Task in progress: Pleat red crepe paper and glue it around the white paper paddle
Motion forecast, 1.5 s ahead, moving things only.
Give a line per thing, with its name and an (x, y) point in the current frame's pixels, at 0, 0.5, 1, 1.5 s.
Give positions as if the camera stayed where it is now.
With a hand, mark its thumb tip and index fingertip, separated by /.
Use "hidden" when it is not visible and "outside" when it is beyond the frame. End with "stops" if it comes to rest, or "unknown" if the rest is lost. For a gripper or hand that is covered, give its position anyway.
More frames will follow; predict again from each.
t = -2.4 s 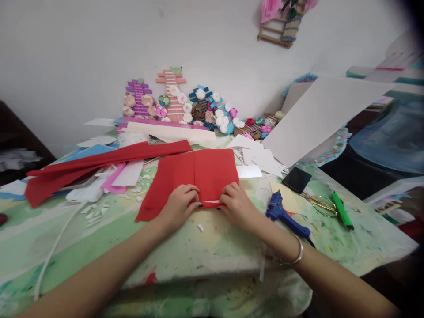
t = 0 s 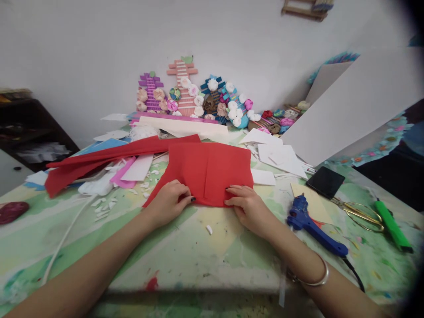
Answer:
left hand: (192, 197)/(188, 204) (191, 197)/(184, 203) (195, 202)/(193, 198) (196, 194)/(196, 197)
right hand: (235, 201)/(223, 206) (235, 202)/(223, 206) (269, 196)/(256, 189) (326, 235)/(319, 221)

